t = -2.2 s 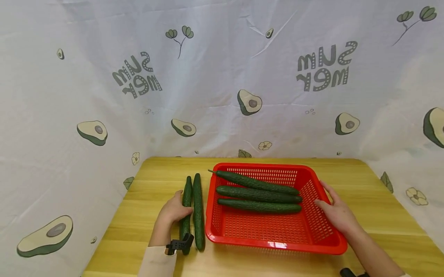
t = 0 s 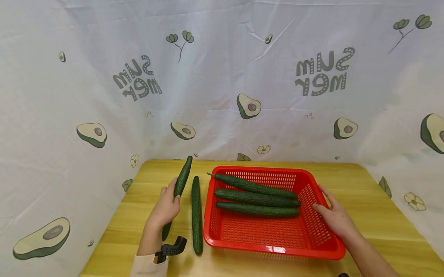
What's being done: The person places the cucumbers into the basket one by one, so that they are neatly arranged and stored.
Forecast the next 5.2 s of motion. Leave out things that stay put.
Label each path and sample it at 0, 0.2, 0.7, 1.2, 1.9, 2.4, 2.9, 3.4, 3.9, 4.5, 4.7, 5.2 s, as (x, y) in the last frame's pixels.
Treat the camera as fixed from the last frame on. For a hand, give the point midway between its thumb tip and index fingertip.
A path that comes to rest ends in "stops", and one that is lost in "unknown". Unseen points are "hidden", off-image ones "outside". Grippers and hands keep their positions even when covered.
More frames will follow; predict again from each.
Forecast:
dark green cucumber: (176, 196) (182, 192) (211, 192) (239, 194) (268, 205) (266, 212) (267, 216) (262, 217) (262, 220) stops
left hand: (185, 188) (193, 183) (227, 187) (254, 194) (282, 209) (281, 219) (279, 221) (281, 218) (279, 218) (282, 214) (287, 206) (253, 176)

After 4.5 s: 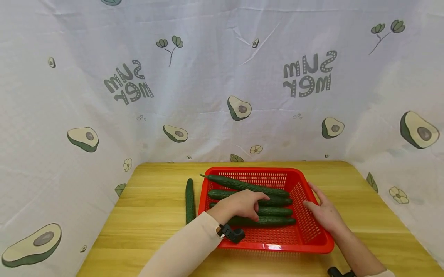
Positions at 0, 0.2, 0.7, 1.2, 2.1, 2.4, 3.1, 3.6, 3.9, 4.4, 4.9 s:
dark green cucumber: (190, 215) (190, 215) (190, 215) (190, 215) (188, 216) (186, 216) (182, 213) (176, 202) (176, 198) (178, 195) (187, 197)
left hand: (274, 211) (278, 203) (245, 175) (198, 175) (197, 197) (194, 201) (187, 197) (182, 189) (184, 186) (189, 182) (201, 184)

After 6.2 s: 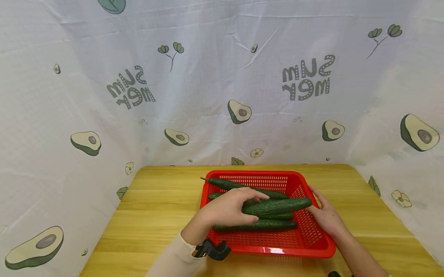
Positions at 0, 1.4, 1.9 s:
dark green cucumber: (262, 208) (263, 229) (259, 232)
left hand: (272, 211) (278, 226) (277, 224)

